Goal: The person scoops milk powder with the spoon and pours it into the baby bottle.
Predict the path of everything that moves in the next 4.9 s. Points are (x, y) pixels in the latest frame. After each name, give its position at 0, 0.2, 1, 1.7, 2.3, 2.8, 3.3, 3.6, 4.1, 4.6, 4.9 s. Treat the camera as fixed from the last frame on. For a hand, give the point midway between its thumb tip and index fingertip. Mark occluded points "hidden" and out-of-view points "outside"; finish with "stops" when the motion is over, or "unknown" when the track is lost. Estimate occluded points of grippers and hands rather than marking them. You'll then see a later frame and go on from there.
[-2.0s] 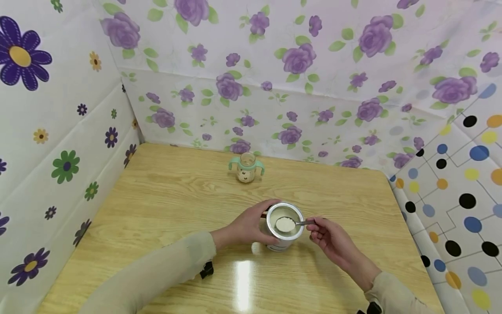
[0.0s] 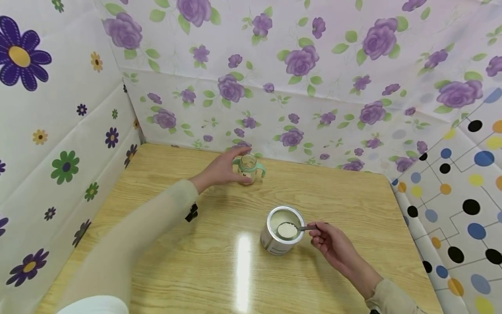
dark brown spoon: (303, 229) (304, 228) (308, 220) (295, 169) (268, 152) (260, 155) (257, 155) stops
right hand: (309, 223) (310, 223) (316, 214) (302, 165) (274, 149) (266, 149) (259, 147) (256, 148) (255, 153) stops

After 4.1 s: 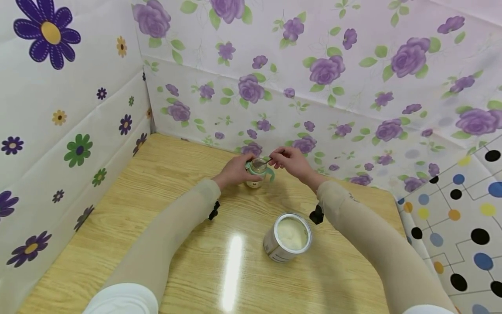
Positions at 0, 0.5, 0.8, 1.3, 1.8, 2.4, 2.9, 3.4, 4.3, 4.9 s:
dark brown spoon: (267, 160) (269, 162) (268, 160) (268, 159) (293, 155) (319, 212) (315, 227) (313, 231) (308, 226) (303, 237)
left hand: (257, 171) (257, 172) (257, 171) (257, 171) (257, 171) (258, 171) (260, 163) (281, 209) (289, 231) (288, 231)
right hand: (268, 156) (270, 159) (269, 156) (269, 153) (301, 151) (325, 204) (319, 223) (315, 228) (305, 223) (303, 235)

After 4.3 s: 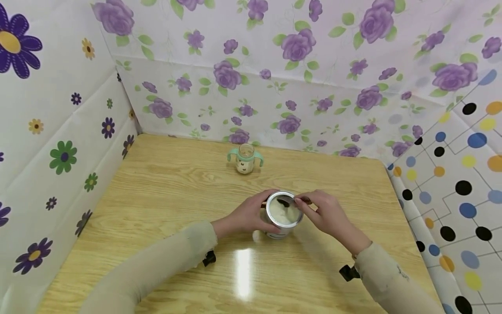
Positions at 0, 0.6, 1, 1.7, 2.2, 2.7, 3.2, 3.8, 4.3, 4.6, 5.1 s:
dark brown spoon: (295, 203) (290, 214) (296, 216) (301, 207) stops
left hand: (279, 210) (278, 210) (278, 212) (278, 212) (278, 212) (278, 212) (278, 212) (278, 211) (272, 208) (263, 193) (247, 157)
right hand: (292, 200) (290, 212) (298, 213) (308, 205) stops

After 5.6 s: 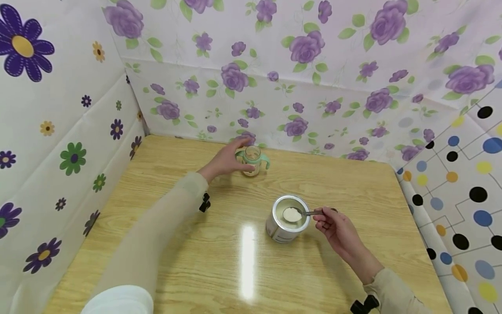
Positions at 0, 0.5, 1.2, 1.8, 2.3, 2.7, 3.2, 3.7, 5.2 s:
dark brown spoon: (308, 213) (309, 213) (318, 194) (289, 146) (273, 142) (269, 142) (266, 145) (266, 145) (263, 147)
right hand: (316, 208) (317, 209) (327, 190) (299, 143) (281, 138) (275, 139) (271, 139) (270, 139) (259, 143)

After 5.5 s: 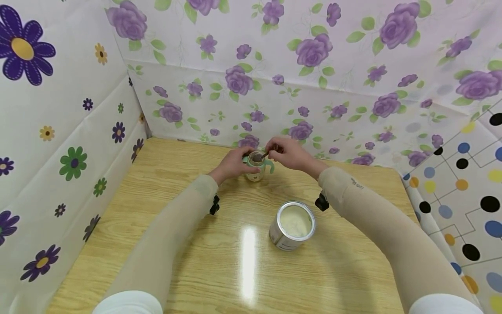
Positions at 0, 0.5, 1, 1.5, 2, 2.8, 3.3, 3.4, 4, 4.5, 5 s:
dark brown spoon: (267, 154) (265, 153) (265, 153) (266, 153) (266, 149) (285, 143) (325, 186) (329, 198) (321, 222) (318, 222) (315, 215)
left hand: (256, 162) (256, 162) (256, 162) (257, 162) (256, 163) (256, 163) (256, 163) (257, 162) (261, 155) (279, 197) (283, 216)
right hand: (264, 152) (265, 152) (264, 151) (263, 150) (265, 144) (289, 137) (332, 179) (336, 191) (324, 217) (320, 216) (313, 212)

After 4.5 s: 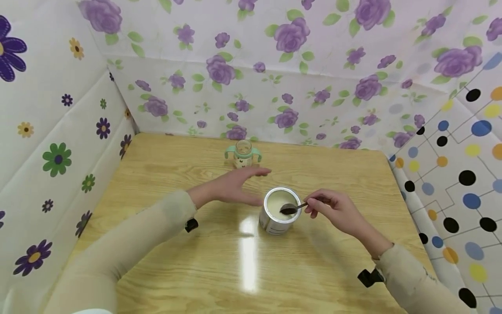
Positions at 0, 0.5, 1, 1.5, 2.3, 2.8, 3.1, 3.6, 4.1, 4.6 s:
dark brown spoon: (302, 206) (298, 200) (291, 198) (290, 207) (294, 204) (298, 202) stops
left hand: (264, 184) (269, 203) (275, 205) stops
right hand: (304, 201) (297, 197) (291, 197) (289, 203) (295, 197) (302, 195) stops

